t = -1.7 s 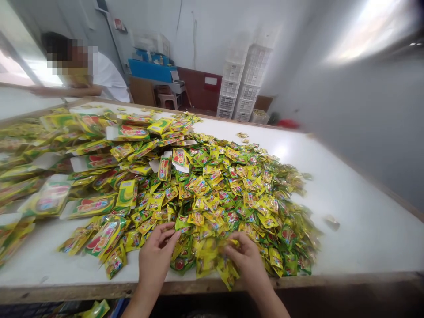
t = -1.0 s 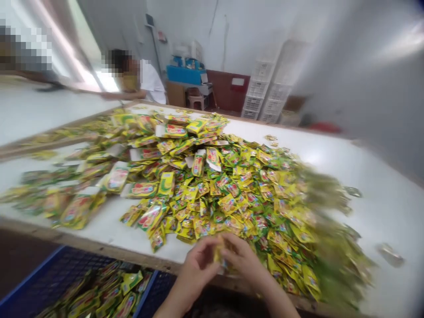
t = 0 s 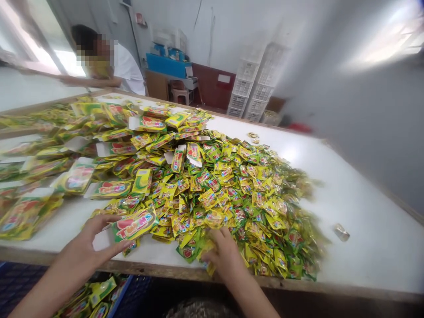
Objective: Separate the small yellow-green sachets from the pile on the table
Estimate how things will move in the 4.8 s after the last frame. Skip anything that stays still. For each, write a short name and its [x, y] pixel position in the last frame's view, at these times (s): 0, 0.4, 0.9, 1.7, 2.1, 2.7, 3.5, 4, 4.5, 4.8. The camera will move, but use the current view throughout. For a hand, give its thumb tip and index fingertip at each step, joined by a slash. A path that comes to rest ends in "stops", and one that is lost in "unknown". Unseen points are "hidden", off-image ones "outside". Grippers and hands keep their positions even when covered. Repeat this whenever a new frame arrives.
yellow-green carton: [134, 224] [166, 238] [176, 235] [206, 249] [207, 247] [206, 249] stops
bunch of yellow-green sachets: [208, 248] [212, 253] [208, 250] [213, 238] [217, 233] [216, 242] hidden hidden hidden hidden
left hand: [130, 236]/[123, 218] [162, 236]/[157, 223] [185, 237]/[180, 223] [209, 247]/[213, 242] [210, 251]/[215, 237] [209, 253]/[216, 241] [207, 255]/[210, 245] [210, 255]/[211, 246] [208, 256]/[212, 245] [204, 249]/[210, 238]
right hand: [209, 254]/[208, 237] [208, 263]/[211, 253] [210, 255]/[209, 250] [216, 241]/[211, 233] [216, 238]/[214, 228] [215, 247]/[210, 239] [209, 248]/[205, 248] [211, 248]/[207, 250] [202, 262]/[201, 252] [212, 247]/[210, 247]

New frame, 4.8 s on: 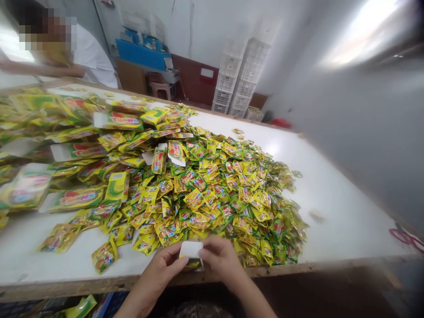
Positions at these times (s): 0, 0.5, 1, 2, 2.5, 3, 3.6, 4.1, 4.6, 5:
yellow-green carton: [117, 186] [117, 186] [117, 186] [117, 186] [117, 186] [117, 186] [106, 184] [171, 229] [170, 280] [186, 250]
bunch of yellow-green sachets: hidden hidden hidden hidden hidden hidden hidden [213, 211] [212, 228] [214, 223]
left hand: [191, 253]/[197, 240] [187, 263]/[193, 241] [183, 247]/[188, 236] [194, 260]/[201, 252] unknown
right hand: [200, 251]/[197, 250] [200, 256]/[193, 250] [197, 242]/[190, 235] [204, 253]/[200, 252] [208, 182]/[206, 179] [201, 223]/[187, 223] [214, 229]/[207, 228] [210, 214]/[217, 206] [211, 232]/[215, 224] [213, 227]/[216, 218]

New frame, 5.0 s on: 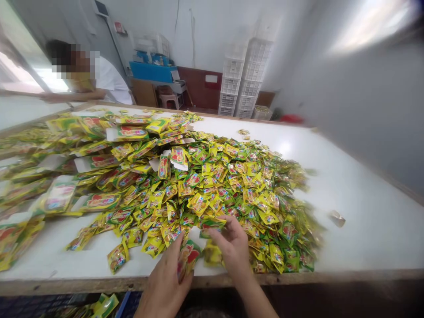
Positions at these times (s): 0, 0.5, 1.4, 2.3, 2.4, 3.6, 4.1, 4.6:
yellow-green carton: [190, 254] [197, 244] [192, 253] [187, 261] [188, 260] [166, 264] hidden hidden
bunch of yellow-green sachets: [213, 227] [210, 221] [196, 247] hidden hidden hidden hidden hidden
left hand: [184, 267]/[182, 234] [196, 253]/[191, 224] [196, 255]/[198, 248] [181, 246]/[184, 239] [184, 245]/[187, 235] [156, 262]/[156, 244] unknown
right hand: [211, 231]/[215, 222] [211, 225]/[211, 217] [198, 243]/[193, 244] [190, 245]/[188, 243] [189, 245]/[189, 242] [193, 203]/[203, 202] [197, 208]/[198, 203] [194, 211]/[199, 207]

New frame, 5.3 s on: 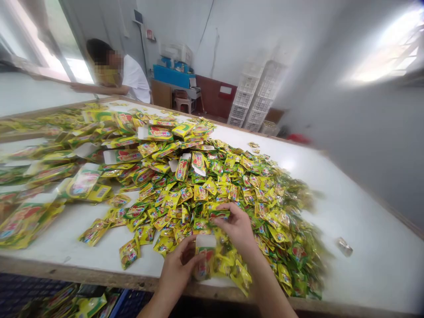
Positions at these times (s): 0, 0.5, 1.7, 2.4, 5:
yellow-green carton: [204, 257] [209, 263] [209, 266] [211, 266] hidden
bunch of yellow-green sachets: [219, 213] [213, 250] hidden hidden hidden
left hand: [204, 253]/[201, 237] [211, 258]/[210, 242] [206, 256]/[213, 252] [210, 251]/[207, 257] [127, 195]/[128, 187]
right hand: [214, 219]/[215, 211] [222, 253]/[216, 255] [223, 262]/[223, 255] [224, 262]/[223, 259] [238, 195]/[233, 192]

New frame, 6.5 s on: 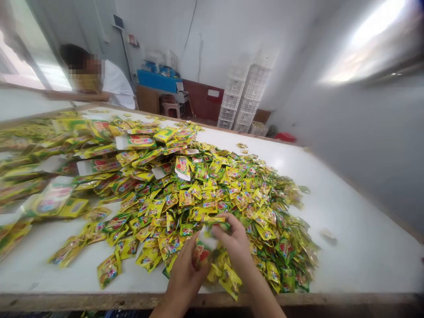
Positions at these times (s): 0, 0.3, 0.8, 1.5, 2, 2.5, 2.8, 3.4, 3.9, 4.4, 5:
yellow-green carton: [203, 248] [201, 250] [198, 253] [191, 260] [191, 265] [190, 266] [192, 270] [192, 265] [192, 264] [196, 264] [196, 267]
bunch of yellow-green sachets: [217, 223] [211, 232] [209, 245] [199, 254] hidden hidden hidden hidden hidden hidden hidden
left hand: [205, 255]/[199, 230] [203, 258]/[197, 235] [204, 259]/[203, 253] [197, 265]/[201, 256] [197, 270]/[200, 260] [197, 272]/[199, 256] [190, 262]/[196, 249] [196, 271]/[199, 252] [198, 264]/[198, 248] [198, 269]/[199, 252] [189, 257]/[197, 250]
right hand: [215, 227]/[216, 220] [209, 239]/[208, 234] [207, 251]/[202, 242] [198, 260]/[194, 255] [196, 271]/[189, 268] [184, 296]/[189, 276] [193, 279]/[191, 264] [198, 268]/[193, 269] [204, 264]/[200, 258] [200, 272]/[195, 261] [211, 251]/[208, 252]

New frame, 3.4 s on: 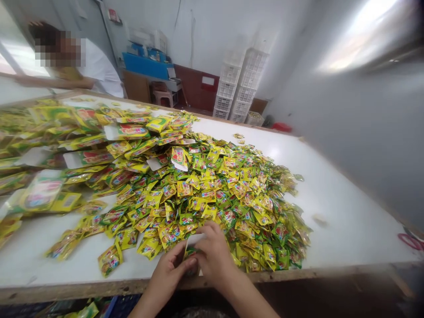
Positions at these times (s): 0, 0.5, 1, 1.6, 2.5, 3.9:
left hand: [197, 257]/[199, 240] [199, 251]/[198, 236] [199, 256]/[200, 240] [190, 245]/[197, 238] [194, 249]/[200, 242] [180, 260]/[183, 253]
right hand: [199, 255]/[194, 256] [205, 251]/[201, 246] [201, 258]/[196, 248] [212, 238]/[209, 239] [200, 247]/[200, 244] [244, 244]/[245, 244]

